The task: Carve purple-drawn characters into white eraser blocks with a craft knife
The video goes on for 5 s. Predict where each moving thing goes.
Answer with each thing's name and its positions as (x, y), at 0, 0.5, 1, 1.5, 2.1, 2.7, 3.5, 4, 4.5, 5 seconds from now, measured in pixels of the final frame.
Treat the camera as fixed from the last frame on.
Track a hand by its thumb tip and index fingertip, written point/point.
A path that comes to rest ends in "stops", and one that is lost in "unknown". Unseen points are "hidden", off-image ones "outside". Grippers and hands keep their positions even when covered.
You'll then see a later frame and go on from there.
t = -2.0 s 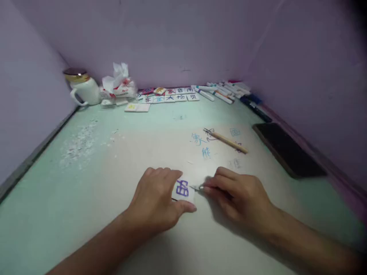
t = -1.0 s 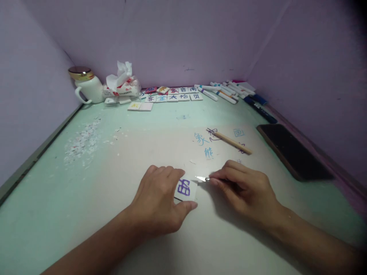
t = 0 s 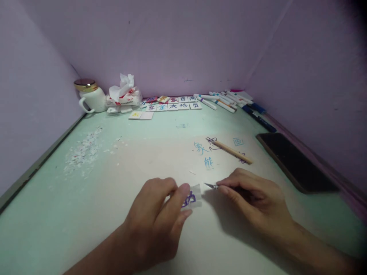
white eraser block with purple character: (189, 198) (186, 194) (185, 194) (184, 194) (182, 190) (171, 164) stops
silver craft knife: (216, 187) (222, 181) (225, 178) (227, 175) (226, 168) (226, 162) (227, 162) (228, 161) (225, 161) (224, 162)
left hand: (177, 209)/(186, 190) (182, 202)/(192, 182) (184, 211)/(184, 183) (181, 205)/(182, 182) (172, 201)/(179, 173) (154, 165)/(156, 154) (135, 168)/(140, 165) (146, 173)/(150, 175) (145, 170)/(149, 172) (146, 169)/(150, 171)
right hand: (223, 186)/(218, 190) (229, 180)/(225, 185) (230, 176)/(228, 182) (231, 174)/(229, 178) (231, 170)/(227, 168) (231, 162)/(226, 164) (232, 161)/(226, 162) (231, 161)/(227, 163) stops

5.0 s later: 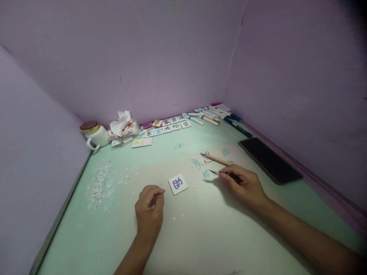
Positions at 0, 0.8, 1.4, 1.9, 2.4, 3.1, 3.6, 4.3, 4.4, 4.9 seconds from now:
white eraser block with purple character: (178, 184) (179, 186) (180, 188) (180, 188) (180, 188) (180, 189) (180, 189) (180, 190) (180, 190) (185, 192)
silver craft knife: (218, 174) (195, 182) (194, 190) (193, 191) (193, 191) (192, 192) (192, 192) (197, 188) (196, 186) (192, 189)
left hand: (160, 193)/(164, 195) (178, 195)/(177, 179) (179, 197)/(177, 182) (180, 197)/(178, 183) (181, 197)/(178, 183) (181, 197)/(179, 183) (181, 196)/(179, 183) (175, 198)/(184, 182) (182, 199)/(179, 178) (183, 205)/(186, 184)
right hand: (222, 174)/(219, 175) (205, 184)/(197, 183) (204, 191)/(196, 190) (204, 191)/(195, 191) (203, 191)/(196, 191) (202, 192)/(196, 193) (203, 190)/(197, 193) (207, 186)/(200, 188) (206, 183)/(199, 184) (206, 184)/(196, 188)

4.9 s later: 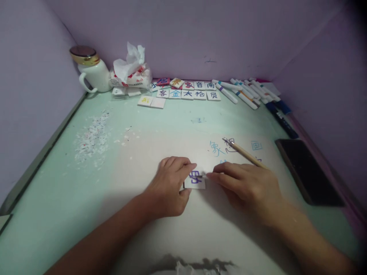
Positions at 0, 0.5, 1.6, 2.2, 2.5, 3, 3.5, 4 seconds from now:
silver craft knife: (205, 176) (202, 174) hidden (221, 177) (209, 186) (208, 186) (205, 186) (204, 186)
left hand: (186, 189)/(198, 168) (189, 190)/(194, 170) (189, 190)/(194, 172) (191, 182)/(182, 178) (181, 185)/(195, 165) (192, 190)/(188, 167) (192, 189)/(190, 168) (193, 188)/(192, 168)
right hand: (227, 177)/(209, 177) (222, 173)/(206, 177) (223, 175)/(211, 181) (234, 183)/(223, 179) (227, 194)/(212, 187) (227, 197)/(212, 188) (223, 196)/(209, 189) (222, 198)/(210, 194)

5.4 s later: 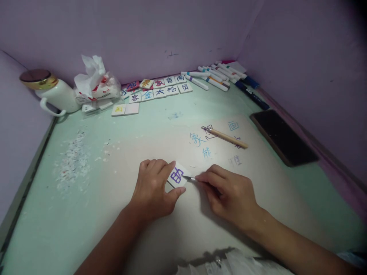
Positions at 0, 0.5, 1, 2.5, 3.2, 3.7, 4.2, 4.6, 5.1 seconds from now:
silver craft knife: (193, 179) (192, 182) (191, 183) (196, 180) (236, 190) (228, 201) (226, 202) (229, 195) (226, 193)
left hand: (181, 185)/(176, 165) (186, 188)/(176, 166) stops
right hand: (206, 183)/(197, 181) (209, 187)/(198, 186) (206, 185)/(199, 189) (211, 185)/(202, 185) (213, 187)/(211, 176) (202, 189)/(196, 187) (199, 188)/(197, 191) (199, 182)/(199, 190) (195, 186)/(193, 187)

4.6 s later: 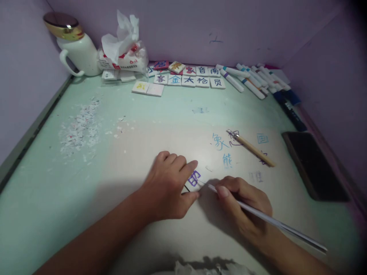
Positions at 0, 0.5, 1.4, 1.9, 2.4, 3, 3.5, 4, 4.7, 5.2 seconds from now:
silver craft knife: (258, 214) (255, 210) (251, 213) (254, 219) (257, 199) (253, 194) (253, 191) (259, 205) (230, 205) (211, 199)
right hand: (220, 188)/(218, 198) (214, 191)/(211, 191) (209, 190)/(208, 197) (211, 192)/(213, 203) (215, 186)/(215, 194) (213, 185)/(219, 197) (214, 183)/(216, 193) (217, 189)/(211, 191) (237, 179)/(232, 176) (210, 196)/(222, 189)

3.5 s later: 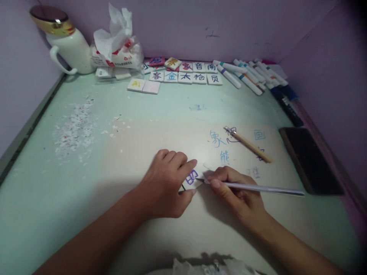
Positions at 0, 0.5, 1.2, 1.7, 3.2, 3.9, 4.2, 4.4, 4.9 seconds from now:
silver craft knife: (250, 187) (255, 201) (227, 202) (209, 196) (213, 186) (209, 187) stops
left hand: (190, 188)/(196, 166) (194, 188)/(194, 162) (197, 191)/(194, 162) (197, 186)/(194, 162) (197, 197)/(196, 169) stops
right hand: (211, 181)/(214, 191) (215, 187)/(209, 188) (234, 176)/(229, 173) (208, 193)/(219, 186) (228, 188)/(218, 188) (222, 190)/(210, 186) (220, 190)/(210, 188) (220, 192)/(210, 190) (218, 189)/(210, 189)

